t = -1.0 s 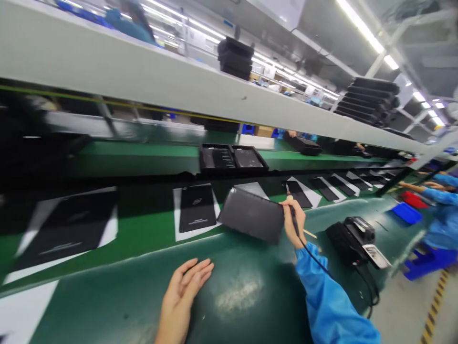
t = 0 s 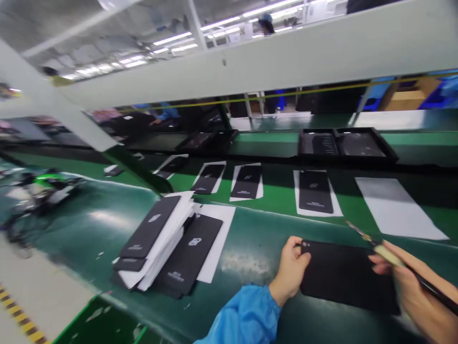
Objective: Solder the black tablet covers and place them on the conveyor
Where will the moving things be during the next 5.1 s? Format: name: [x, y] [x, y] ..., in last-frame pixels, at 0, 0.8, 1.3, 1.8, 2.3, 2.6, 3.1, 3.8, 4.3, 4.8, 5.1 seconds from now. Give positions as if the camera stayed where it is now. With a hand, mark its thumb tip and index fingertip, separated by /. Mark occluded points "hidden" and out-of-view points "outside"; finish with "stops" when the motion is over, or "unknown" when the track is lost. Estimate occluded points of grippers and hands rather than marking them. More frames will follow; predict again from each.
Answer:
corded soldering iron: [401, 265] [372, 284] [372, 285] [373, 278] [375, 278] [375, 282] [378, 287] [373, 295] [390, 291] [441, 271] outside
black tablet cover: [347, 275] [341, 263] [343, 263] [345, 264] [347, 266] [347, 266] [348, 265] [349, 265] [355, 264] [403, 248] outside
left hand: [317, 257]/[306, 247] [317, 253]/[308, 246] [317, 254]/[309, 247] [318, 254]/[310, 248] [319, 254]/[310, 248] [319, 254]/[310, 248] [318, 254]/[309, 248] [318, 254]/[308, 248] [318, 252]/[308, 247] [320, 249]/[315, 244] [322, 250]/[316, 246]
right hand: [389, 260]/[381, 244] [353, 276]/[348, 272] [350, 276]/[342, 272] [353, 271]/[346, 267] [354, 270]/[347, 266] [353, 273]/[346, 269] [356, 275]/[353, 272] [350, 278]/[346, 275] [369, 278]/[364, 266] [419, 247]/[405, 245] outside

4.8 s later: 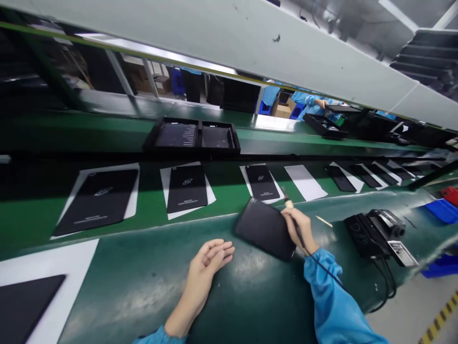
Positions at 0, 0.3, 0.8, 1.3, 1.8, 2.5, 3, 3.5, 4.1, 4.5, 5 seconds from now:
corded soldering iron: [296, 225] [323, 186] [269, 192] [288, 186] [293, 210] [276, 238] [259, 262] [258, 261] [258, 255] stops
black tablet cover: [265, 228] [300, 182] [300, 187] stops
black tablet cover: [262, 182] [262, 182] [264, 179] [278, 178] [253, 235] [237, 266] stops
left hand: [225, 250]/[223, 245] [226, 250]/[224, 247] [224, 251]/[223, 249] [223, 252]/[223, 249] [211, 249]/[212, 240] [218, 253]/[214, 248] stops
right hand: [286, 214]/[281, 216] [317, 180]/[315, 179] [257, 195]/[264, 190] [281, 183]/[282, 178] [285, 204]/[280, 206] [266, 234]/[264, 221] [249, 262]/[243, 263] [248, 263]/[240, 264] [248, 257]/[239, 258] [246, 255]/[238, 255] [243, 255]/[237, 256]

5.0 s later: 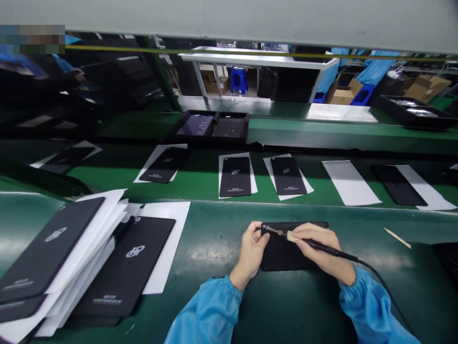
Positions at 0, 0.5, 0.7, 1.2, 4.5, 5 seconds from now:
corded soldering iron: [311, 243] [315, 253] [316, 253] [313, 259] hidden hidden
right hand: [296, 241]/[291, 239] [304, 245]/[300, 245] [302, 246]/[298, 244] [301, 249]/[297, 249] unknown

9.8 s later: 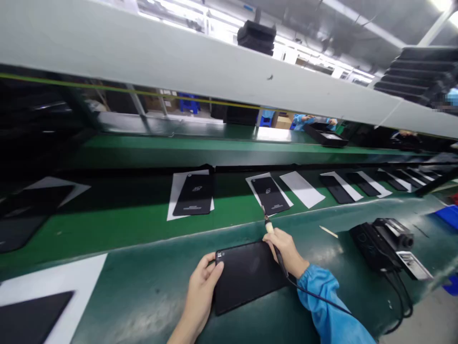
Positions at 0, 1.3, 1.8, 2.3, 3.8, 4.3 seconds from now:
corded soldering iron: [274, 244] [278, 208] [287, 213] [300, 219] [270, 256] [267, 273]
black tablet cover: [249, 275] [308, 198] stops
black tablet cover: [270, 194] [267, 195] [265, 216] [262, 254] hidden [243, 274]
left hand: [225, 263]/[221, 256] [228, 271]/[224, 267] [229, 272]/[224, 267] [215, 265]/[217, 258] unknown
right hand: [269, 238]/[264, 240] [265, 212]/[272, 206] unknown

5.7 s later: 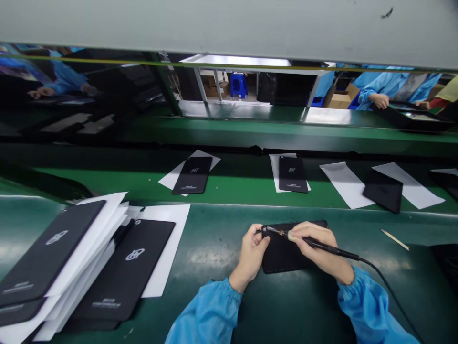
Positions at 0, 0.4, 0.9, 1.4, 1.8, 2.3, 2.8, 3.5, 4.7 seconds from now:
corded soldering iron: [311, 243] [314, 245] [311, 245] [315, 254] [314, 254] [332, 234] [346, 224] [379, 193] [338, 182]
black tablet cover: [295, 247] [296, 248] [296, 247] [296, 247] [296, 247] [293, 245] [308, 225] [345, 184] [372, 187]
black tablet cover: [293, 174] [293, 174] [293, 174] [293, 174] [293, 174] [293, 174] [293, 174] [293, 174] [317, 164]
right hand: [296, 240]/[292, 240] [297, 241]/[293, 241] [295, 243]/[291, 243] [304, 246]/[299, 248] [302, 245]/[296, 248] [320, 230]/[313, 221] [337, 217]/[331, 219] [372, 190]/[367, 187] [330, 179]/[331, 174]

